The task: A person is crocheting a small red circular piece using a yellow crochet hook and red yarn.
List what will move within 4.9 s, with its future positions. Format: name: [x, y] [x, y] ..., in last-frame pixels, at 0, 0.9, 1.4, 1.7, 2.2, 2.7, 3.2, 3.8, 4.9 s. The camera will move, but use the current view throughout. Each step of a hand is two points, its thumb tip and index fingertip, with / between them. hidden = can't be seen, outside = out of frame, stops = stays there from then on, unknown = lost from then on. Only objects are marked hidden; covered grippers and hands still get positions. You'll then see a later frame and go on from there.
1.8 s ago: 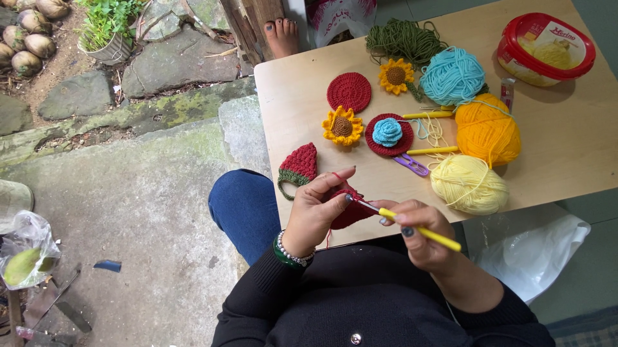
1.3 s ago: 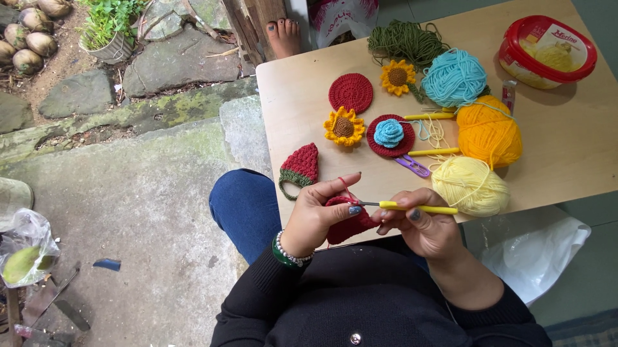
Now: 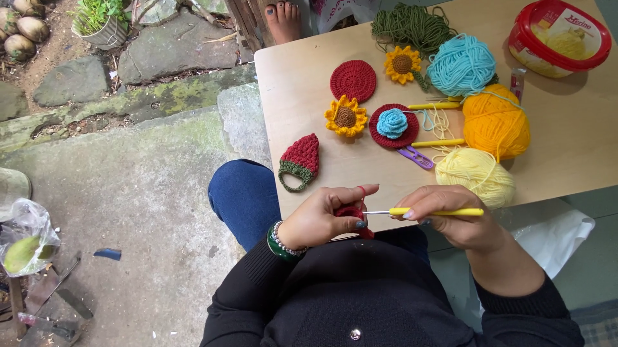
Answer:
red crocheted circle with loose yarn tail: [354, 218] [355, 217] [350, 223] [357, 221] [354, 221] [353, 232] [349, 236] [354, 210] [356, 194]
yellow crochet hook: [422, 212] [427, 207] [409, 228] [401, 223] [414, 215] [422, 220] [427, 219] [398, 211] [396, 183]
left hand: [361, 228]/[372, 185] [363, 224]/[370, 179] [365, 219]/[365, 170] [368, 211]/[352, 155] [363, 213]/[333, 148] [364, 224]/[348, 154] [362, 232]/[363, 161] [363, 206]/[316, 150] [352, 205]/[347, 178]
right hand: [422, 219]/[410, 221] [425, 215]/[413, 215] [399, 236]/[390, 233] [391, 228]/[388, 218] [408, 221]/[401, 214] [418, 227]/[412, 228] [423, 227]/[413, 229] [396, 215]/[387, 208] [405, 177]/[392, 176]

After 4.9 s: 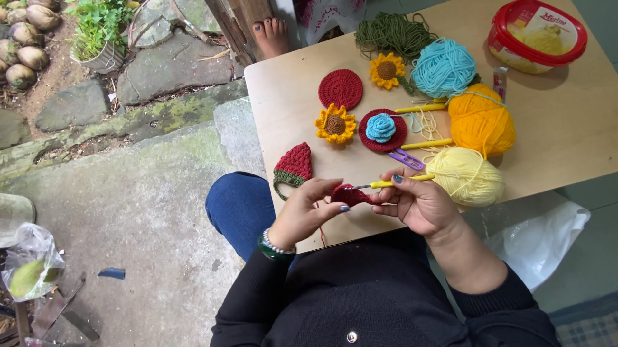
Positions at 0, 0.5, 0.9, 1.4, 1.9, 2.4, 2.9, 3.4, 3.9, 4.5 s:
red crocheted circle with loose yarn tail: [351, 197] [353, 217] [354, 222] [353, 223] [347, 214] [349, 207] [345, 195] [339, 191] [346, 208] [349, 223]
yellow crochet hook: [391, 183] [388, 185] [386, 187] [383, 188] [380, 189] [381, 208] [435, 211] [384, 226] [380, 212] [392, 197]
left hand: [348, 208]/[342, 181] [355, 203]/[346, 166] [354, 209]/[341, 164] [349, 203]/[335, 160] [357, 197]/[354, 189] [358, 199]/[349, 181] [347, 198]/[332, 178] [339, 195]/[334, 190] [343, 206]/[331, 182] [346, 209]/[335, 188]
right hand: [399, 176]/[387, 176] [396, 182]/[385, 179] [397, 182]/[387, 181] [393, 183]/[383, 182] [388, 186]/[378, 183] [380, 208]/[370, 207] [453, 201]/[420, 213] [358, 212]/[359, 208] [356, 202]/[354, 186] [360, 196]/[358, 198]

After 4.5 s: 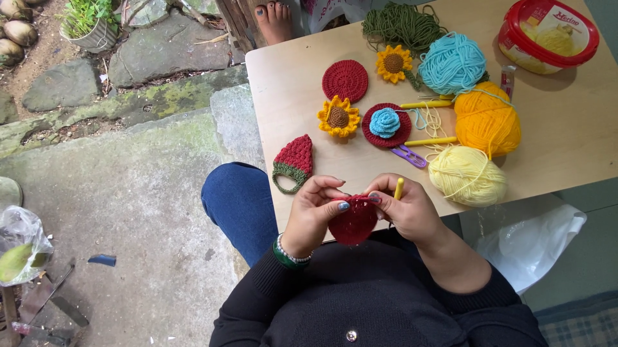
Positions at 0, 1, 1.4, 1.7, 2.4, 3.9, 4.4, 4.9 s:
red crocheted circle with loose yarn tail: [352, 219] [359, 189] [356, 194] [349, 202] [347, 202] [346, 226] [352, 236] [342, 206]
yellow crochet hook: [397, 195] [389, 216] [390, 209] [390, 208] [380, 218] [388, 207] [384, 198] [366, 212]
left hand: [350, 205]/[340, 182] [346, 197]/[347, 195] [352, 202]/[348, 199] [349, 201]/[349, 197] [348, 200]/[343, 190] [335, 205]/[338, 172] [348, 210]/[353, 201] [339, 193]/[335, 171]
right hand: [365, 192]/[363, 194] [366, 205]/[365, 199] [364, 201]/[365, 194] [365, 205]/[361, 202] [354, 206]/[359, 196] [362, 205]/[351, 187] [360, 200]/[358, 196] [349, 201]/[348, 186]

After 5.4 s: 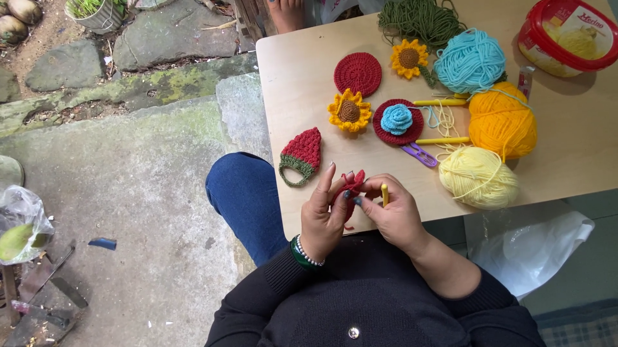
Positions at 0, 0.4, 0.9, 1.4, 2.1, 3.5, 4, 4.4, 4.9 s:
red crocheted circle with loose yarn tail: [351, 194] [349, 189] [352, 195] [356, 212] [354, 197] [358, 215] [362, 195] [356, 187] [359, 186]
yellow crochet hook: [385, 198] [383, 227] [398, 225] [404, 195] [357, 242] [397, 206] [397, 173] [385, 200] [393, 191]
left hand: [346, 193]/[331, 161] [348, 193]/[333, 168] [344, 197]/[327, 165] [345, 198]/[332, 162] [338, 191]/[338, 167] [345, 207]/[333, 171] [340, 177]/[332, 153] [355, 207]/[344, 174] [350, 212]/[325, 174]
right hand: [354, 198]/[361, 187] [356, 221]/[357, 216] [364, 217]/[364, 213] [395, 167]/[395, 169] [346, 221]/[337, 218] [365, 209]/[368, 194] [373, 172]/[372, 170] [363, 203]/[365, 169] [375, 191]/[382, 163]

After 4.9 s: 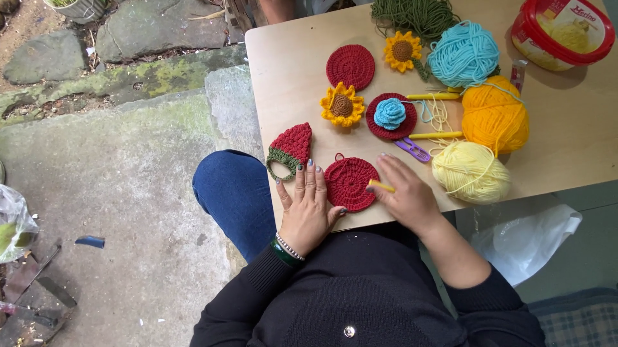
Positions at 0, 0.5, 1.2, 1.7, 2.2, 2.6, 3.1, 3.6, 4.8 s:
red crocheted circle with loose yarn tail: [351, 184] [351, 184] [351, 184] [351, 184] [351, 184] [357, 183] [380, 185] [388, 178] [346, 173]
yellow crochet hook: [389, 189] [397, 160] stops
left hand: [345, 209]/[319, 170] [343, 213]/[328, 176] [358, 229]/[351, 184] [361, 214]/[353, 172] [344, 187]/[351, 159] [315, 182]/[322, 164] [347, 189]/[354, 148] [372, 206]/[376, 195] [353, 192]/[354, 186]
right hand: [369, 187]/[376, 159] [354, 198]/[361, 164] [369, 221]/[375, 186] [368, 222]/[363, 197] [348, 212]/[351, 183] [365, 176]/[371, 146] [377, 166]/[365, 161] [396, 159]/[382, 180] [355, 187]/[347, 174]

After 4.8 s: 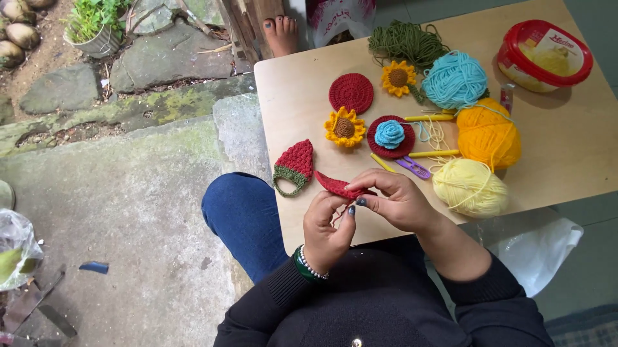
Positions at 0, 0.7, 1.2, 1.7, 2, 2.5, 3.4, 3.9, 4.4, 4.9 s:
red crocheted circle with loose yarn tail: [345, 188] [358, 206] [354, 208] [344, 202] [335, 199] [341, 201] [349, 209] [348, 209] [358, 227] [361, 236]
left hand: [352, 207]/[353, 201] [344, 209]/[345, 202] [343, 211]/[343, 206] [338, 211]/[340, 208] [335, 211]/[338, 210] [338, 211]/[337, 211] [342, 215]/[342, 210] [344, 216]/[349, 214] [348, 225]/[349, 219] [345, 217]/[346, 214]
right hand: [354, 202]/[346, 190] [361, 211]/[362, 199] [363, 203]/[363, 202] [347, 214]/[353, 208] [343, 215]/[342, 209] [343, 219]/[347, 219] [346, 221]/[349, 217] [353, 220]/[347, 208] [359, 212]/[358, 213] [367, 205]/[360, 207]

